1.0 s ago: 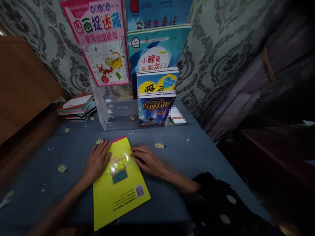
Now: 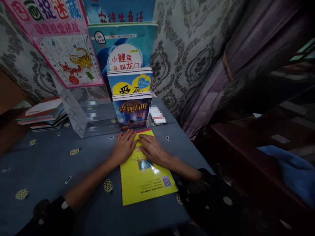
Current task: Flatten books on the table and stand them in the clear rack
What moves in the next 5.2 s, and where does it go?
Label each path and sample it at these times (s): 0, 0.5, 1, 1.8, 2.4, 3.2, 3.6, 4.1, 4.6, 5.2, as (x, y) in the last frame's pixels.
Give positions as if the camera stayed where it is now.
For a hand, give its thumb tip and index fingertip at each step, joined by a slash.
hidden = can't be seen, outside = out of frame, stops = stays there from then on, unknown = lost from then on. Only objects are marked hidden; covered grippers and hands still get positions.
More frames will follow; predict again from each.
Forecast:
left hand: (135, 141)/(136, 133) (131, 147)/(134, 140) (130, 148)/(131, 142) (129, 147)/(130, 138) (130, 145)/(130, 138) (146, 144)/(144, 137) (156, 141)/(158, 133) (157, 141)/(159, 133) (157, 142)/(160, 135) (155, 136)/(159, 132)
right hand: (140, 147)/(135, 142) (142, 145)/(138, 137) (130, 145)/(123, 137) (129, 144)/(124, 135) (135, 145)/(131, 134) (157, 128)/(150, 124) stops

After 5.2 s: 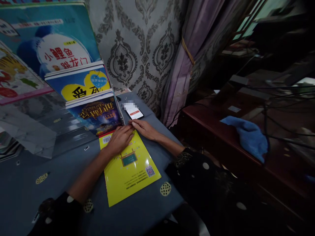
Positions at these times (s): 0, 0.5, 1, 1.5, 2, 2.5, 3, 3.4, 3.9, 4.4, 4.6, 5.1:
left hand: (132, 134)/(136, 129) (132, 134)/(135, 129) (132, 134)/(136, 130) (133, 136)/(137, 131) (135, 140)/(139, 134) (139, 145)/(144, 139) (144, 159)/(150, 152) (152, 177)/(156, 167) (157, 196)/(164, 182) (153, 198)/(158, 183) (148, 202)/(153, 186) (117, 216)/(127, 201)
right hand: (131, 123)/(126, 122) (130, 123)/(126, 124) (131, 124)/(127, 124) (133, 127)/(129, 127) (135, 131)/(131, 132) (138, 137)/(133, 138) (146, 150)/(137, 148) (156, 168)/(144, 160) (165, 187)/(151, 174) (163, 188)/(150, 175) stops

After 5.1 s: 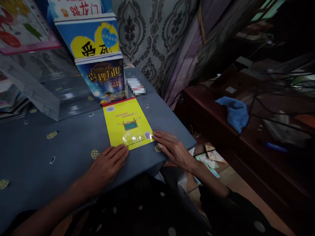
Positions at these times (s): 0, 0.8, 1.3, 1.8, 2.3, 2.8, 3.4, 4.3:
yellow workbook with red stripe: (128, 123) (128, 123) (128, 123) (128, 123) (128, 123) (128, 123) (131, 126) (143, 148)
left hand: (122, 161)/(130, 153) (112, 166)/(121, 157) (112, 162)/(120, 154) (106, 127)/(110, 122) (105, 111)/(109, 109) (104, 111)/(108, 109) (105, 112)/(108, 109) (113, 145)/(115, 129)
right hand: (159, 145)/(150, 137) (134, 168)/(128, 149) (154, 156)/(149, 141) (155, 155)/(150, 141) (147, 149)/(137, 139) (109, 143)/(103, 133) (118, 120)/(112, 111) (139, 127)/(132, 117)

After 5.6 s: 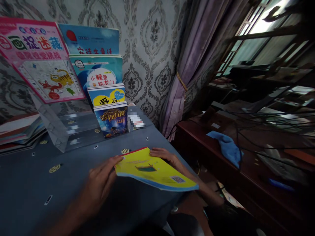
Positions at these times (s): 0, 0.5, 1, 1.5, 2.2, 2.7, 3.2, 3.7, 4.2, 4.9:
yellow workbook with red stripe: (150, 169) (133, 153) (134, 161) stops
left hand: (115, 170)/(123, 157) (113, 147)/(109, 138) (116, 153)/(114, 144) (114, 149)/(115, 143) (112, 150)/(113, 140) (110, 150)/(111, 138) (111, 149)/(111, 139) (112, 149)/(113, 141) (123, 151)/(121, 141) (140, 147)/(142, 137)
right hand: (159, 166)/(149, 155) (150, 150)/(144, 147) (146, 153)/(143, 151) (147, 152)/(143, 149) (116, 157)/(111, 151) (110, 155)/(105, 147) (115, 153)/(112, 142) (132, 143)/(130, 135) (139, 131)/(134, 129) (139, 132)/(133, 129)

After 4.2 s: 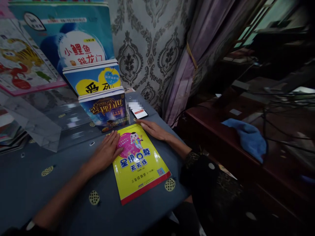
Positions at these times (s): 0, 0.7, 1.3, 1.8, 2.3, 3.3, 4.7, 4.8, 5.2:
left hand: (123, 148)/(120, 135) (142, 142)/(144, 130) (158, 177)/(164, 163) (163, 193)/(170, 176) (165, 192)/(171, 177) (166, 192)/(168, 178) (120, 138)/(121, 133) (119, 141)/(119, 132) (115, 187)/(121, 160)
right hand: (140, 124)/(134, 121) (140, 125)/(133, 121) (139, 126)/(133, 123) (139, 126)/(133, 124) (138, 129)/(133, 126) (155, 158)/(146, 147) (169, 184)/(159, 172) stops

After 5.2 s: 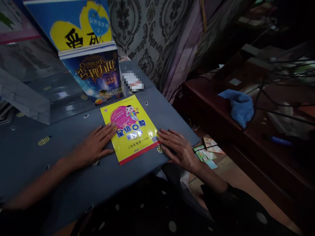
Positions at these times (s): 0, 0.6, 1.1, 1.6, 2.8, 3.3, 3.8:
left hand: (113, 151)/(118, 129) (126, 177)/(134, 164) (127, 163)/(134, 152) (123, 160)/(134, 151) (150, 162)/(155, 148) (163, 156)/(163, 142) (163, 155)/(166, 139)
right hand: (163, 147)/(154, 138) (163, 147)/(156, 138) (160, 137)/(152, 131) (158, 138)/(151, 132) (169, 133)/(160, 125) (163, 132)/(153, 128) (125, 111)/(121, 104)

